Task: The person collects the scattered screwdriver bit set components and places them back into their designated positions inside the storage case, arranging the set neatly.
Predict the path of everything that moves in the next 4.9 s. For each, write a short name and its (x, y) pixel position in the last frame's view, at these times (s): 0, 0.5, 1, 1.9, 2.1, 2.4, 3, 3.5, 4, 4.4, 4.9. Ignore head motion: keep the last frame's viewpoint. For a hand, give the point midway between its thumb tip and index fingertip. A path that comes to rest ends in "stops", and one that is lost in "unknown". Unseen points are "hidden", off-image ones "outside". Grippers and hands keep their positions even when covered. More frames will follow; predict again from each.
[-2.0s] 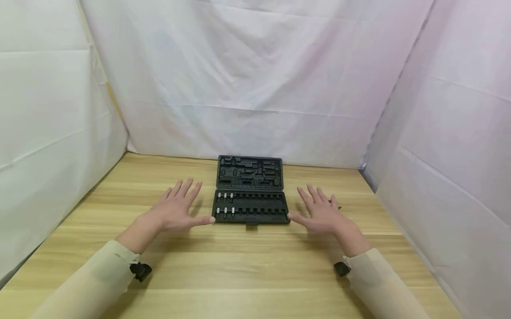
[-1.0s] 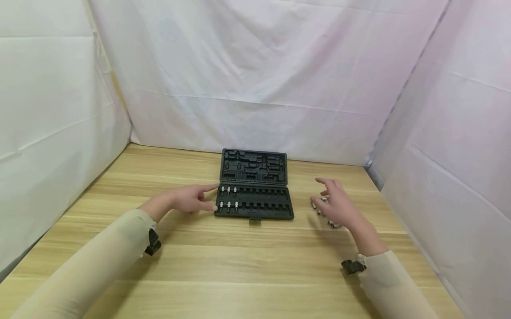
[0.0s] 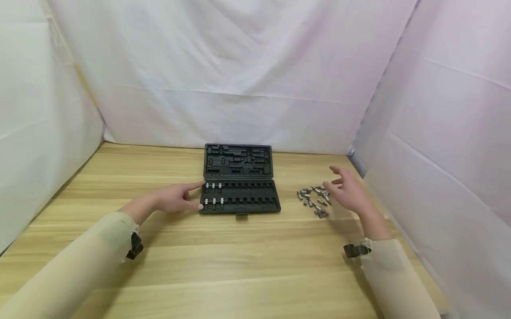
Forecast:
silver screwdriver bit socket: (328, 200) (328, 200) (328, 200) (328, 201) (328, 200) (330, 201) (330, 194) (308, 180) (283, 172) (271, 170) (260, 170)
right hand: (329, 174) (336, 184) (332, 199) (331, 203) (331, 203) (331, 204) (334, 197) (310, 182) (283, 174) (272, 172) (261, 171)

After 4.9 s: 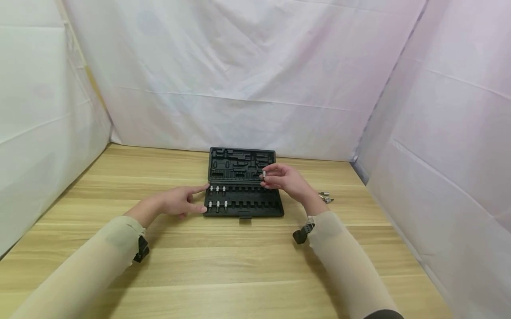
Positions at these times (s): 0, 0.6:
silver screwdriver bit socket: (264, 175) (253, 173)
right hand: (265, 175) (253, 173)

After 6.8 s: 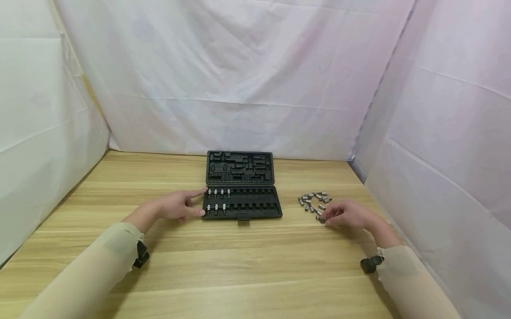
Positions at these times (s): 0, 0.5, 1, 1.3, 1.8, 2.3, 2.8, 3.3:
silver screwdriver bit socket: (322, 219) (324, 220) (320, 212) (312, 206) (290, 194) (275, 189) (260, 188) (248, 185)
right hand: (326, 224) (327, 224) (323, 212) (313, 206) (291, 192) (275, 190) (258, 188) (248, 185)

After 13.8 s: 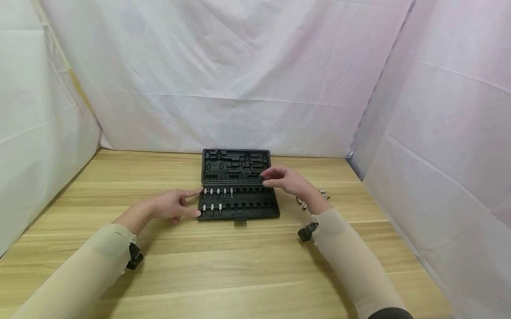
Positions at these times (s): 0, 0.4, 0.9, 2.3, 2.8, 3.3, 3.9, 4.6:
silver screwdriver bit socket: (323, 191) hidden hidden (324, 193) (302, 181) (282, 178) (257, 176) (241, 180)
right hand: (263, 179) (287, 185) (319, 188) (326, 195) (303, 183) (281, 179) (257, 177) (242, 182)

